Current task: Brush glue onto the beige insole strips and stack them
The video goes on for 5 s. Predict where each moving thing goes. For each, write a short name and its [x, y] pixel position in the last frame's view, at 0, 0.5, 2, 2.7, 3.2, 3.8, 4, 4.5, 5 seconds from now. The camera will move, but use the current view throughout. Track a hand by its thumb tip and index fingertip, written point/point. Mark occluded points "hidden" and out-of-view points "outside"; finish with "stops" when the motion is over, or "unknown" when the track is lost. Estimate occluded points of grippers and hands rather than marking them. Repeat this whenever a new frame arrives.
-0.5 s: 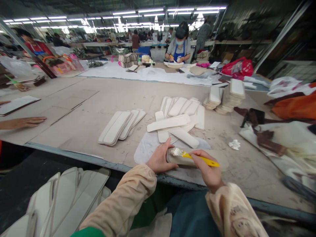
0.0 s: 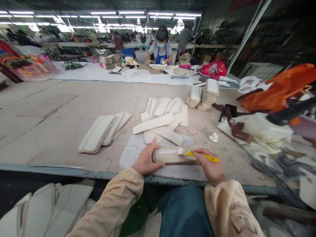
yellow glue brush: [197, 155] [220, 156] [203, 160] [214, 162] [209, 160] [185, 165] [179, 167] [184, 166] [205, 163]
right hand: [195, 152]/[192, 154] [216, 153]/[215, 153] [200, 157]/[197, 159] [210, 161]/[207, 158] [205, 159]/[203, 156] [182, 165]/[180, 160] [176, 167]/[173, 164] [180, 164]/[179, 165] [202, 159]/[200, 160]

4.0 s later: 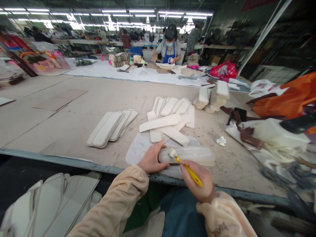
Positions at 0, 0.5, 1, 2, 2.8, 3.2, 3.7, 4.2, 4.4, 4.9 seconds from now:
yellow glue brush: [186, 167] [191, 167] [213, 166] [219, 164] [252, 166] [250, 161] [239, 162] [230, 153] [225, 153] [220, 152]
white insole strip: [160, 122] [160, 122] [160, 122] [160, 122] [160, 122] [161, 121] [191, 153] [189, 149] [187, 151] [184, 152]
left hand: [168, 166]/[165, 138] [169, 167]/[165, 139] [168, 165]/[166, 140] [167, 164]/[167, 143] [160, 127]/[158, 121] [155, 119]/[156, 121] [191, 151]/[189, 153] [169, 150]/[168, 146] [168, 152]/[164, 148] [166, 153]/[162, 150]
right hand: [183, 168]/[180, 164] [188, 164]/[186, 165] [211, 162]/[207, 162] [214, 162]/[211, 158] [248, 161]/[243, 158] [246, 159]/[243, 154] [223, 159]/[233, 160] [217, 150]/[225, 152] [213, 150]/[220, 151] [208, 151]/[215, 151]

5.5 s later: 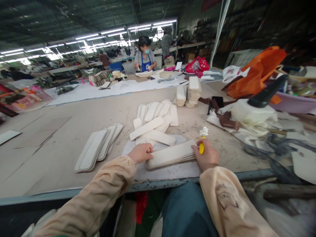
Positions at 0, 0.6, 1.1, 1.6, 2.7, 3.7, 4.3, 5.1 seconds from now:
yellow glue brush: [202, 144] [201, 144] [180, 154] [202, 148] [222, 141] [220, 142] [216, 141] [215, 144]
beige insole strip: hidden hidden hidden hidden [187, 162] [191, 168] [186, 173] [185, 176]
white insole strip: [172, 153] [171, 154] [171, 154] [171, 153] [186, 160] [190, 167] [185, 172] [185, 175]
left hand: [152, 157]/[151, 154] [152, 157]/[152, 154] [151, 156]/[152, 154] [151, 156]/[152, 153] [182, 162]/[175, 166] [182, 192]/[184, 187] [179, 195]/[181, 191] [177, 187]/[179, 188]
right hand: [194, 146]/[197, 144] [195, 146]/[197, 144] [174, 163]/[176, 158] [195, 148]/[198, 148] [208, 139]/[218, 141] [205, 139]/[216, 140] [202, 141]/[213, 141] [200, 141]/[210, 143]

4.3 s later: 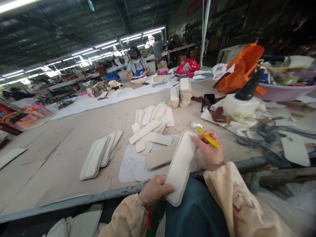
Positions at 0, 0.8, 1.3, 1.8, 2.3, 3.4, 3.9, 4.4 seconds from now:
yellow glue brush: [205, 136] [204, 139] [202, 140] [201, 142] [207, 139] hidden [238, 136] [286, 112]
beige insole strip: [181, 169] [181, 171] [157, 171] [89, 160] [94, 158] stops
white insole strip: [181, 167] [181, 170] [156, 170] [89, 159] [94, 157] stops
left hand: [176, 189]/[179, 186] [173, 181]/[177, 184] [148, 170]/[149, 171] [94, 149]/[91, 153] [128, 154]/[125, 145] [155, 169]/[152, 154] [153, 166]/[150, 151] [151, 165]/[150, 151]

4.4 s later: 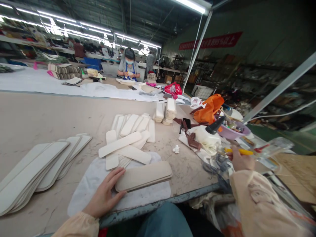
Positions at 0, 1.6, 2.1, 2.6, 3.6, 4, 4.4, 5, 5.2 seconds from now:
yellow glue brush: [236, 151] [225, 151] [201, 159] [168, 171] [165, 171] [182, 169] [147, 180] [166, 176] [180, 173]
left hand: [123, 189]/[125, 171] [122, 189]/[124, 170] [124, 193]/[124, 168] stops
right hand: [229, 146]/[230, 154] [221, 148]/[220, 149] unknown

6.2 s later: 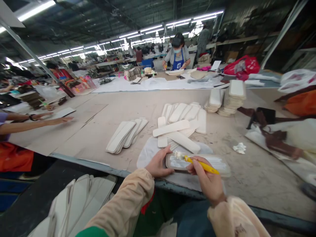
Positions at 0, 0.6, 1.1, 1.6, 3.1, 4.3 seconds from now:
yellow glue brush: [196, 163] [231, 167] [270, 173] [280, 172] [235, 159] [238, 160]
white insole strip: [171, 128] [171, 128] [171, 128] [171, 127] [195, 162] [192, 162]
left hand: [174, 172]/[171, 146] [174, 173]/[171, 147] [167, 134]/[166, 129] [165, 130]/[165, 131] [174, 160]/[171, 153] [172, 158]/[173, 154]
right hand: [193, 161]/[191, 159] [227, 162]/[222, 161] [271, 166]/[259, 162] [283, 167]/[267, 162] [220, 157]/[229, 155] [223, 158]/[232, 156]

